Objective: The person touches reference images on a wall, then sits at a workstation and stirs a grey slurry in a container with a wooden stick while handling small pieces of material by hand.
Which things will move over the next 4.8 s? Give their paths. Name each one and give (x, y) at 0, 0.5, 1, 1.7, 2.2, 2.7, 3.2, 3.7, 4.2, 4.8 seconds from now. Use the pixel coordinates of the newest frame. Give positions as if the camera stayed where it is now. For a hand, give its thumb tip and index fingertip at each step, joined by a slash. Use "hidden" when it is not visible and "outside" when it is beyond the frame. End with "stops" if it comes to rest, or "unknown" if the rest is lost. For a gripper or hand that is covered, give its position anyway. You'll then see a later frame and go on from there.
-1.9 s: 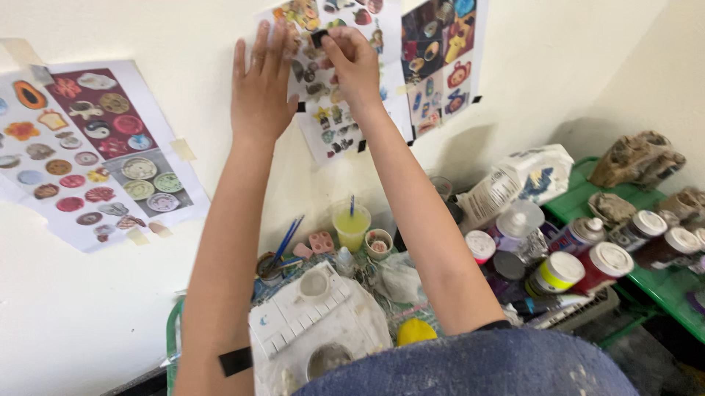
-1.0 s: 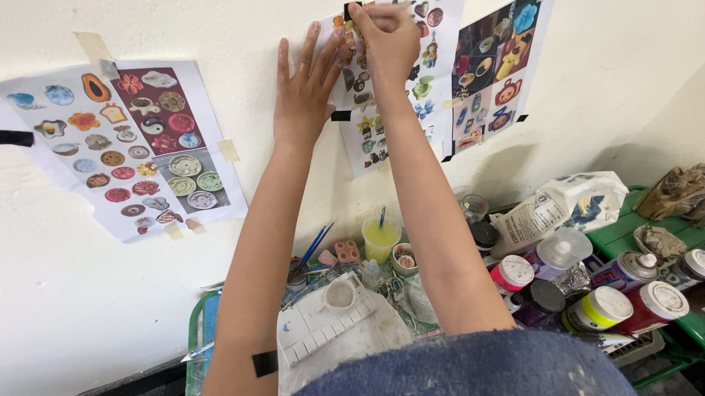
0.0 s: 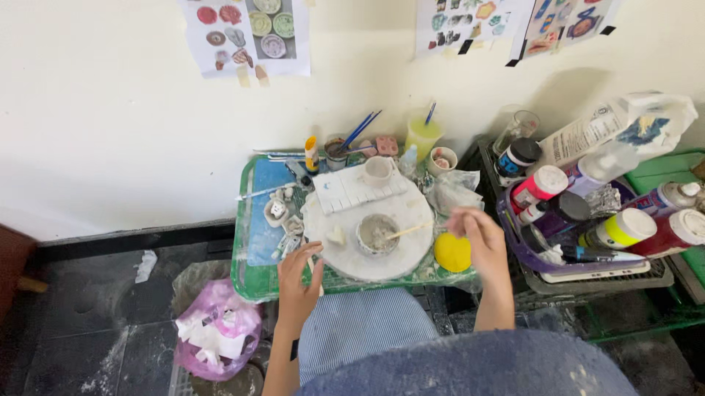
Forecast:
small cup of grey slurry: (378, 234) (378, 234) (345, 335) (344, 356) (344, 354) (342, 353) (346, 351) stops
wooden stirring stick: (405, 231) (377, 287) (363, 335) (380, 348) (360, 380) (380, 364) (372, 346) (382, 353) (360, 369) (370, 353)
left hand: (320, 261)/(317, 248) (364, 311)/(331, 274) (371, 332)/(331, 297) (373, 346)/(329, 310) stops
right hand: (465, 218)/(454, 211) (391, 261)/(386, 260) (378, 297)/(377, 296) (414, 296)/(400, 301) (364, 368)/(369, 359) (406, 334)/(398, 335) (389, 295)/(387, 313) (418, 320)/(403, 321) (361, 370)/(361, 357) (372, 325)/(370, 321)

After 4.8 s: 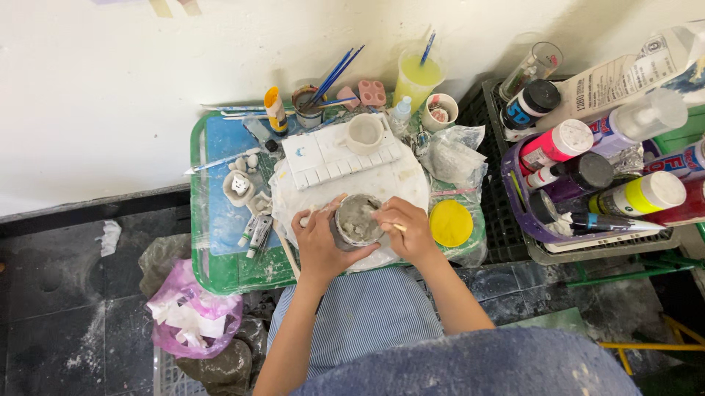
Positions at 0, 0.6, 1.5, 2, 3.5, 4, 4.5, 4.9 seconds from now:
small cup of grey slurry: (359, 220) (357, 220) (353, 222) (354, 219) (361, 246) stops
wooden stirring stick: (386, 221) (401, 217) (373, 205) (392, 211) (388, 261) (402, 246) (411, 237) (398, 242)
left hand: (376, 245)/(336, 204) (373, 244)/(332, 206) (371, 250)/(333, 203) (370, 248)/(332, 201) (380, 272)/(333, 229) (377, 276)/(332, 230) (377, 279)/(336, 232) (379, 278)/(334, 237)
right hand: (381, 220)/(379, 218) (422, 210)/(402, 214) (376, 195)/(368, 209) (393, 205)/(390, 217) (387, 263)/(381, 258) (411, 247)/(406, 247) (429, 228)/(419, 230) (408, 228)/(400, 237)

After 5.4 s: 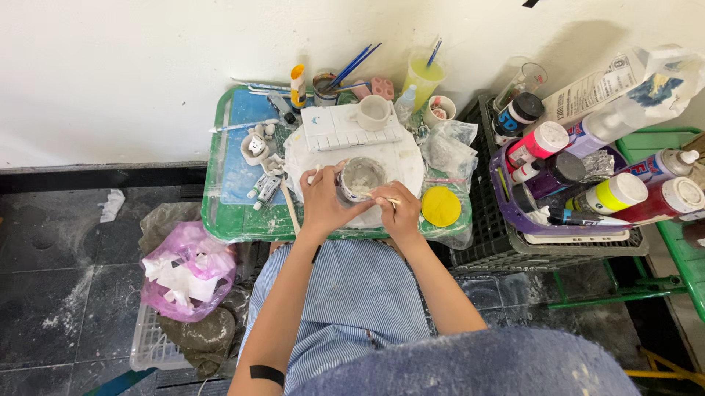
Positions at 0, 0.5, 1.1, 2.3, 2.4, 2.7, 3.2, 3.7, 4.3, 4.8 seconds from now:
wooden stirring stick: (378, 196) (384, 164) (371, 163) (397, 179) (399, 181) (396, 180) (390, 183) (376, 171) (404, 169) (379, 185)
right hand: (378, 192)/(378, 192) (398, 147)/(388, 157) (377, 149)/(372, 161) (419, 163)/(405, 173) (421, 167)/(406, 175) (420, 173)/(407, 175) (397, 173)/(388, 182) (382, 160)/(373, 169) (423, 156)/(410, 167) (386, 176)/(379, 184)

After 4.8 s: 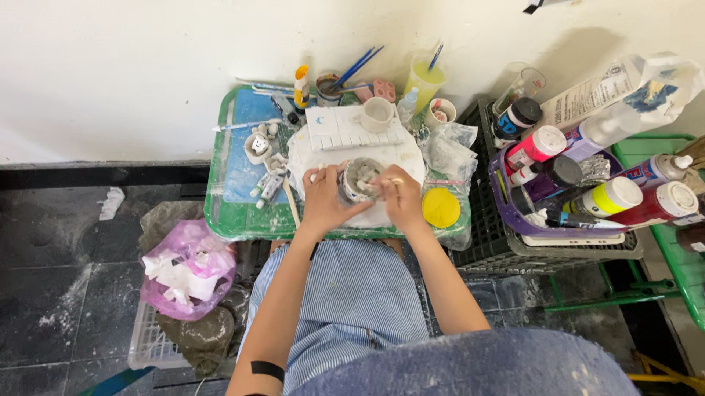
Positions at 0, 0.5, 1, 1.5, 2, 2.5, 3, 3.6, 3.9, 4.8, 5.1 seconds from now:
small cup of grey slurry: (361, 180) (364, 178) (368, 178) (388, 172) stops
wooden stirring stick: (381, 184) (386, 174) (400, 161) (425, 145) stops
whitish lump of clay: (313, 177) (313, 177) (313, 177) (321, 176) (351, 202) (367, 201) (363, 206) (365, 207) (368, 205) (372, 158) (373, 161)
left hand: (371, 206)/(342, 168) (371, 205)/(342, 167) (373, 206)/(344, 167) (327, 188)/(322, 168) (339, 203)/(348, 191) (366, 212)/(370, 192) (373, 214)/(358, 191) (366, 209)/(367, 193) (376, 204)/(371, 184) (371, 168)/(371, 147) (381, 159)/(371, 157)
right hand: (387, 176)/(379, 184) (397, 169)/(388, 181) (408, 151)/(398, 163) (437, 178)/(441, 163) (364, 206)/(358, 184) (382, 200)/(367, 191) (382, 200)/(368, 192) (386, 206)/(368, 208) (395, 193)/(380, 205) (381, 154)/(379, 171) (382, 152)/(373, 176)

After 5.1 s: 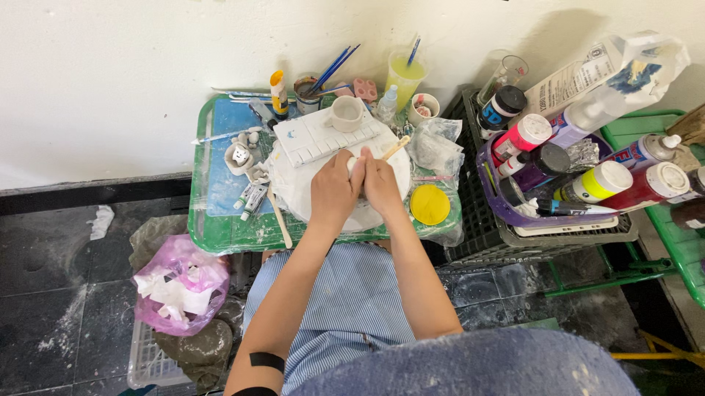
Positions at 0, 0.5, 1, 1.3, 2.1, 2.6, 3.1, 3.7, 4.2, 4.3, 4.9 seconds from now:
whitish lump of clay: (354, 164) (347, 162) (318, 177) (305, 182) (313, 187) (308, 188) (342, 172) (355, 165) (365, 158) (356, 160) (347, 177)
left hand: (362, 161)/(352, 159) (337, 150)/(348, 157) (313, 167)/(326, 171) (313, 176)/(315, 174) (321, 184)/(322, 181) (317, 182)/(317, 177) (342, 179)/(337, 160) (356, 164)/(353, 175) (362, 160)/(361, 166) (361, 162)/(355, 164) (355, 182)/(353, 170)
right hand: (364, 153)/(358, 178) (377, 147)/(364, 174) (360, 165)/(357, 155) (362, 166)/(359, 155) (358, 176)/(355, 173) (366, 168)/(363, 160) (351, 184)/(348, 162) (365, 165)/(359, 165) (376, 150)/(367, 157) (375, 147)/(366, 155) (362, 166)/(362, 158)

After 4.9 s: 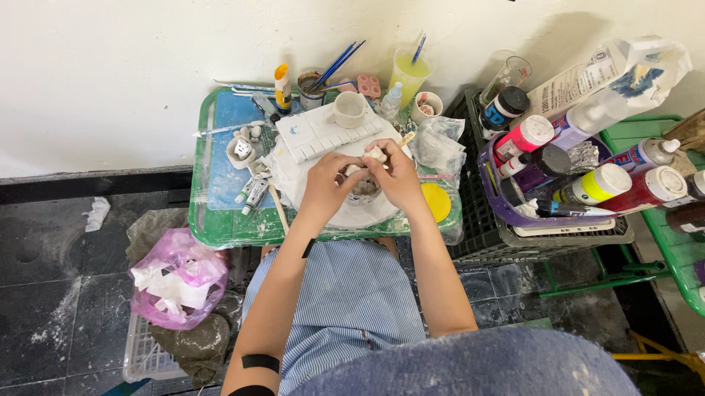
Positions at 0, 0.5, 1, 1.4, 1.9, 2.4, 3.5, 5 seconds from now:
whitish lump of clay: (354, 169) (339, 174) (341, 175) (344, 171) hidden hidden (346, 179) (330, 182)
small whitish clay fragment: (376, 155) (368, 162) (368, 164) (368, 163) (367, 160) (363, 165) (365, 159) (375, 162)
left hand: (362, 175)/(360, 163) (349, 165)/(352, 161) (350, 169)/(351, 159) (364, 173)/(358, 159) (369, 175)/(361, 154) (365, 173)/(358, 163) (363, 171)/(356, 154) (333, 187)/(331, 173)
right hand: (369, 159)/(369, 151) (369, 160)/(367, 163) (365, 172)/(356, 151) (368, 174)/(360, 149) (371, 159)/(360, 144) (366, 155)/(358, 149) (370, 157)/(361, 150) (369, 167)/(376, 155)

